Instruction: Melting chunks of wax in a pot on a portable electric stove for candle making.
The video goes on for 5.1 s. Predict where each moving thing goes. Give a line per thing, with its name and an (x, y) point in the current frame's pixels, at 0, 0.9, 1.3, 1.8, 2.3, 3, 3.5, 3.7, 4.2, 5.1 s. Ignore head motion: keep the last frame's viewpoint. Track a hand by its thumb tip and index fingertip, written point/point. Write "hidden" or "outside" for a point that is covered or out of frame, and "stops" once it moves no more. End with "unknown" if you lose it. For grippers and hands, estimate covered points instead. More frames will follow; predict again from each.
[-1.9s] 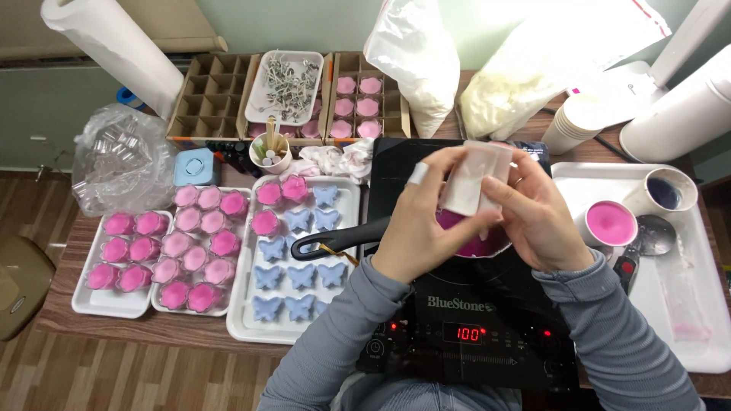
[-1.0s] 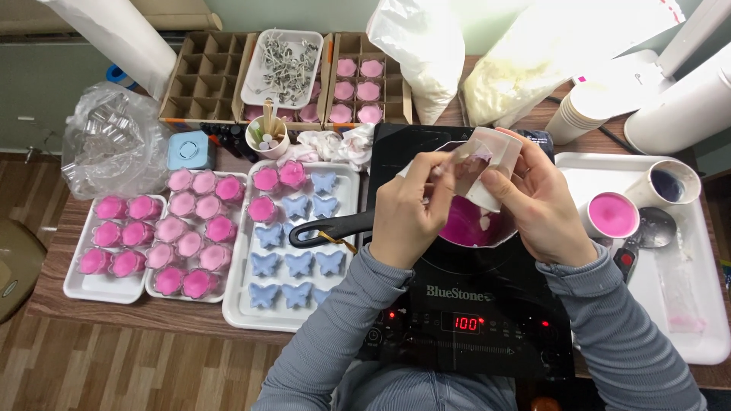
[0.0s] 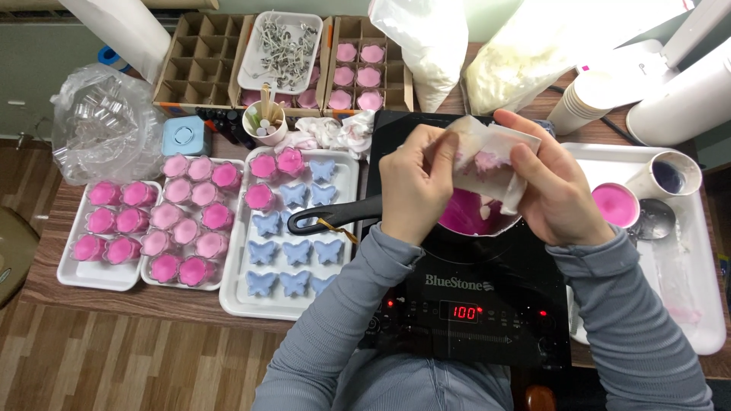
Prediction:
white paper cup: (489, 163) (493, 151) (482, 153) (498, 149) (482, 139) (489, 126) (499, 116) (497, 107) (469, 104) (496, 103)
pink and purple wax chunk: (489, 161) (494, 154) (496, 165) (514, 155) (499, 158) (510, 139) (487, 138) (484, 135) (491, 140) (472, 134)
left hand: (455, 133)/(450, 144) (462, 140)/(469, 131) (455, 123)/(451, 129) (475, 147)/(479, 136) (461, 123)/(456, 121) (474, 123)/(469, 121) (467, 122)/(461, 121) (463, 111)/(459, 106) (449, 103)/(443, 98) (451, 114)/(452, 110)
right hand: (519, 144)/(498, 114) (514, 134)/(511, 106) (517, 139)/(497, 112) (540, 110)/(519, 104) (507, 131)/(501, 92) (544, 102)/(517, 96) (490, 130)/(496, 114) (492, 130)/(498, 111) (504, 137)/(511, 110) (489, 133)/(495, 115)

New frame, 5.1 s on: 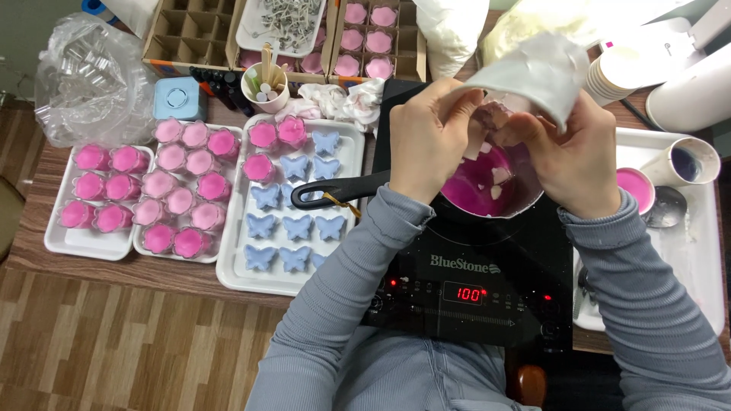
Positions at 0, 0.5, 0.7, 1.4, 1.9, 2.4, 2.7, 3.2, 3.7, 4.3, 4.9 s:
white paper cup: (523, 82) (509, 85) (507, 71) (528, 78) (542, 86) (547, 94) (537, 75) (537, 98) (525, 110) (530, 62) (525, 66)
pink and purple wax chunk: (493, 116) (498, 126) (508, 116) (525, 110) (530, 116) (538, 120) (545, 103) (516, 121) (511, 130) (539, 122) (537, 117)
left hand: (473, 93)/(474, 89) (470, 96)/(468, 88) (476, 89)/(470, 83) (478, 95)/(491, 96) (489, 98)/(505, 101) (487, 109)/(504, 92) (489, 95)/(501, 84) (474, 93)/(482, 91) (468, 96)/(476, 92) (470, 90)/(478, 87) (488, 78)/(489, 63)
right hand: (513, 116)/(519, 96) (532, 118)/(531, 92) (534, 109)/(531, 95) (561, 91)/(527, 80) (570, 90)/(516, 85) (576, 93)/(550, 126) (585, 76)/(535, 77) (547, 93)/(529, 102) (579, 70)/(532, 83) (576, 91)/(550, 78) (575, 81)/(542, 69)

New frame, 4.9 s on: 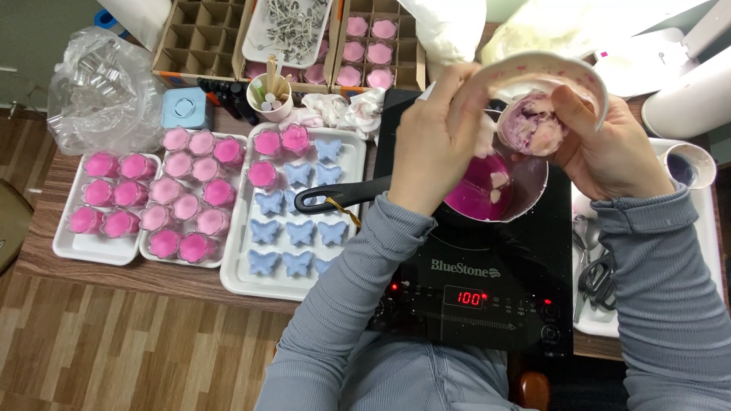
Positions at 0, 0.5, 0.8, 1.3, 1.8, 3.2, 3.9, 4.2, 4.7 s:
white paper cup: (520, 75) (483, 75) (478, 73) (478, 107) (509, 122) (489, 143) (480, 136) (488, 133) (500, 128)
pink and purple wax chunk: (532, 124) (521, 138) (534, 125) (532, 135) hidden hidden hidden hidden hidden
left hand: (484, 87)/(485, 73) (446, 88)/(439, 97) (445, 89)/(433, 96) (449, 103)/(455, 82) (461, 107)/(471, 98) (461, 136)/(491, 117) (469, 121)/(463, 88) (472, 123)/(475, 105) (511, 132)/(497, 108)
right hand: (569, 90)/(537, 79) (547, 105)/(538, 70) (569, 95)/(558, 69) (566, 104)/(541, 81) (522, 115)/(500, 102) (508, 130)/(505, 116) (507, 126)/(505, 113) (504, 123)/(499, 94) (515, 127)/(504, 122)

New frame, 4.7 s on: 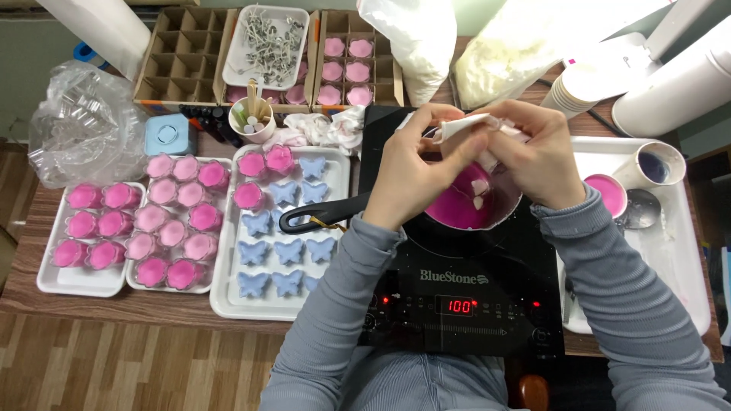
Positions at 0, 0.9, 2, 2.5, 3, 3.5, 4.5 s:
white paper cup: (471, 137) (469, 143) (466, 107) (498, 111) (492, 152) (516, 163) (641, 245)
pink and purple wax chunk: hidden hidden (473, 147) (456, 155) (462, 156) (493, 155) (535, 178)
left hand: (479, 140)/(465, 118) (447, 143)/(457, 130) (480, 166)/(457, 130) (446, 170)/(444, 144) (468, 180)/(443, 158) (502, 180)/(474, 161) (545, 191)/(516, 172)
right hand: (485, 135)/(475, 130) (472, 146)/(471, 137) (484, 116)/(478, 106) (503, 109)/(507, 110) (483, 150)/(493, 139) (510, 157)/(518, 150) (646, 257)/(663, 262)

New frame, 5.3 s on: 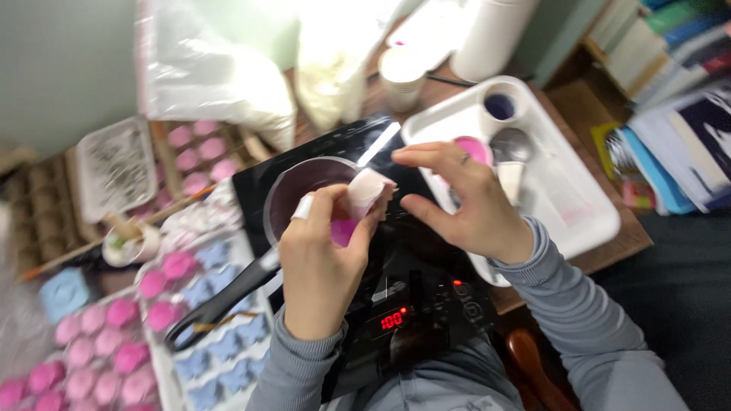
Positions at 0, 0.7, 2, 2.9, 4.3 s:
pink and purple wax chunk: (369, 194) (290, 208) (296, 191) (294, 195) (285, 201)
left hand: (372, 213)/(347, 191) (274, 228)/(259, 210) (279, 224)/(271, 210) (265, 214)/(257, 215) (263, 210)/(254, 210)
right hand: (406, 195)/(407, 157) (319, 217)/(290, 183) (320, 193)/(307, 167) (320, 193)/(304, 169) (308, 201)/(290, 174)

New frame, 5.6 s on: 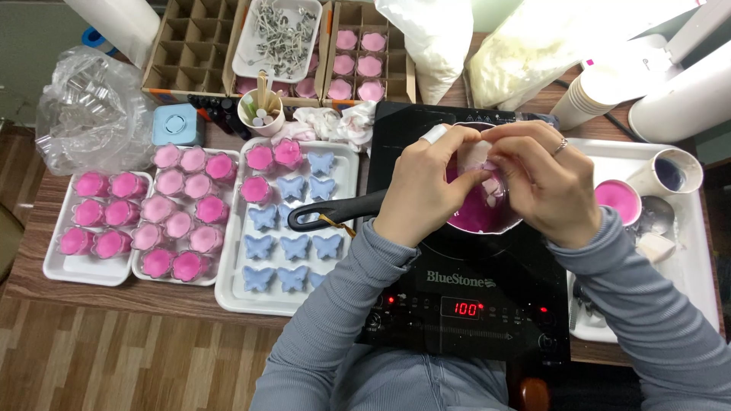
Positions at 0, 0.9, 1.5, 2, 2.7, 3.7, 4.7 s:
pink and purple wax chunk: (476, 159) (478, 154) (483, 155) (474, 152) (478, 149) (474, 143) (483, 159)
left hand: (491, 172)/(481, 139) (479, 171)/(471, 137) (485, 176)/(471, 145) (481, 174)/(467, 141) (475, 174)/(465, 142) (466, 165)/(468, 136) (480, 181)/(469, 146)
right hand: (495, 152)/(494, 149) (491, 154)/(493, 140) (511, 123)/(519, 127) (495, 149)/(491, 124) (506, 149)/(507, 136) (499, 144)/(510, 144) (507, 134)/(517, 150)

